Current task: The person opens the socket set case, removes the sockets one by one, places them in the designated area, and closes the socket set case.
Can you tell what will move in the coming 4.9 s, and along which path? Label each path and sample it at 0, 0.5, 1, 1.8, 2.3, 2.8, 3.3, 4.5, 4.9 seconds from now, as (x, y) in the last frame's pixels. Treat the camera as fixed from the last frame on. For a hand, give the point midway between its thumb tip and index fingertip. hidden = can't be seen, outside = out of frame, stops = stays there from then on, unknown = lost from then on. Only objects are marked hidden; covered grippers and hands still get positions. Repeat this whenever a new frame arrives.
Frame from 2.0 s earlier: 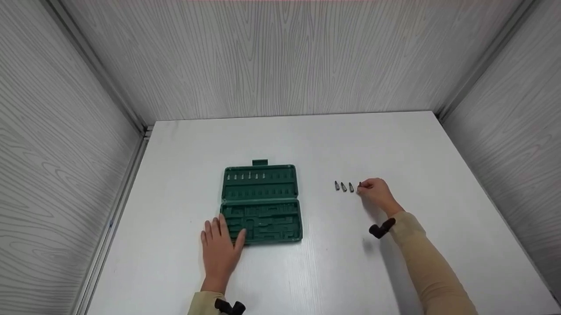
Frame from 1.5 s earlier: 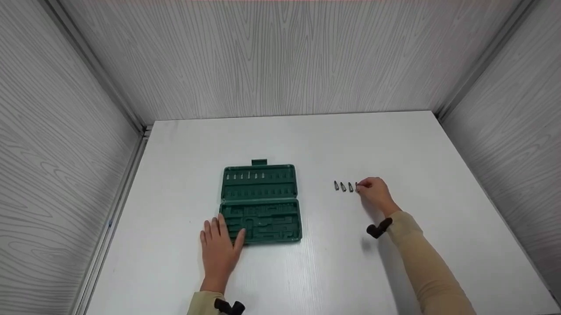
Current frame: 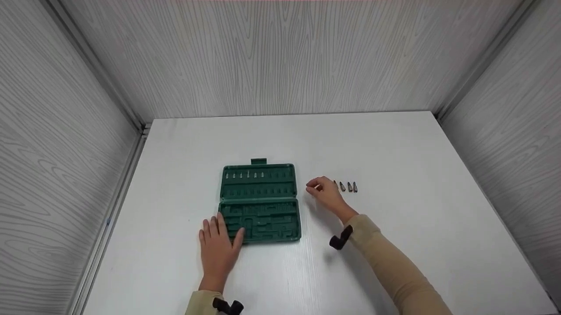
small metal bit socket: (262, 175) (262, 175) (262, 175) (262, 175) (262, 175) (262, 175) (262, 174) (278, 167) (292, 174)
right hand: (303, 182) (280, 175) (263, 167) (259, 168) (259, 168) (260, 168) (259, 169) (273, 164) (286, 171)

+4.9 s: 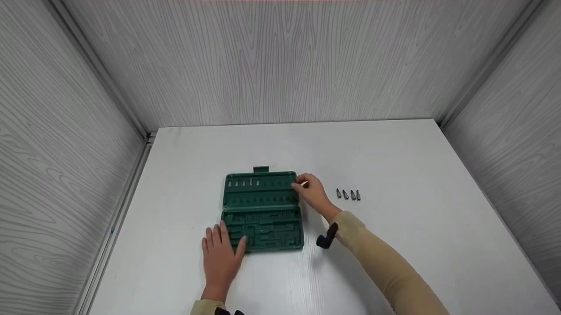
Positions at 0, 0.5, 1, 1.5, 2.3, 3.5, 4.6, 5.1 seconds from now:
small metal bit socket: (295, 182) (316, 186) (347, 187) (369, 192) (365, 196) hidden (364, 196) (364, 196)
right hand: (289, 179) (311, 184) (342, 185) (363, 189) (361, 192) (354, 186) (290, 187) (272, 180)

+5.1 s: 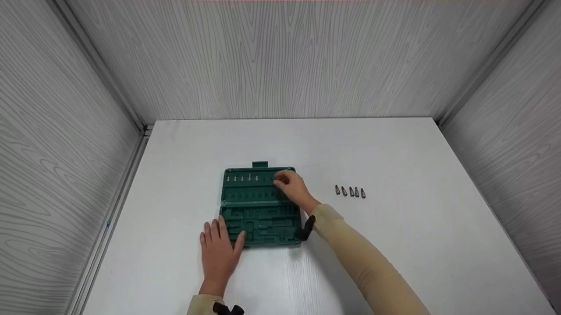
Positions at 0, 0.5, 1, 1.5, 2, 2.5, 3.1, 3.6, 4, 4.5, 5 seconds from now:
small metal bit socket: (257, 179) (257, 179) (257, 179) (257, 177) (257, 177) (257, 177) (260, 174) (270, 175) (283, 177) (300, 187) (330, 193)
right hand: (271, 175) (259, 172) (254, 172) (254, 171) (253, 172) (253, 171) (255, 169) (263, 173) (277, 175) (295, 185) (325, 192)

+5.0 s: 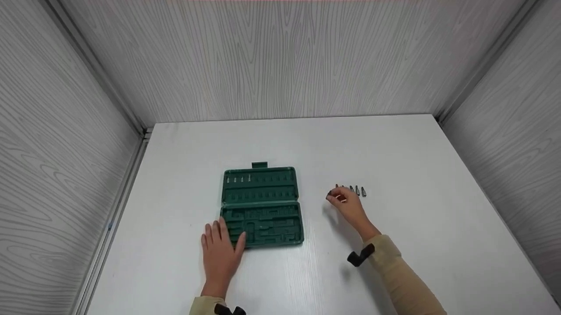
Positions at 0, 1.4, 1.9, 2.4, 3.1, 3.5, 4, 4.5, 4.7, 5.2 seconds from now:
small metal bit socket: (330, 193) (371, 191) stops
right hand: (325, 192) (366, 189) (368, 187) (365, 188) (317, 189) (296, 192) (274, 191) (257, 184) (251, 182) (249, 173)

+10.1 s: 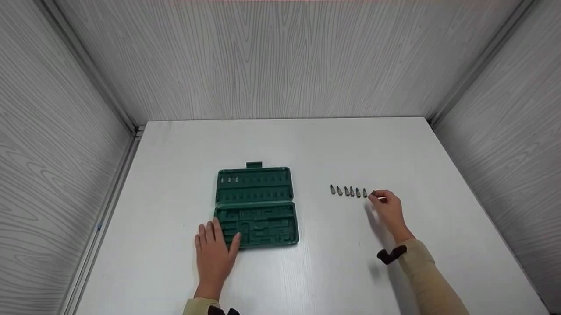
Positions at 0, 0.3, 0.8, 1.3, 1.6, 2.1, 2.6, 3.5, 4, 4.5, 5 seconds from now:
right hand: (366, 191) (372, 191) (368, 190) (369, 189) (370, 191) (349, 196) (324, 197) (283, 196) (261, 193) (243, 188) (235, 174)

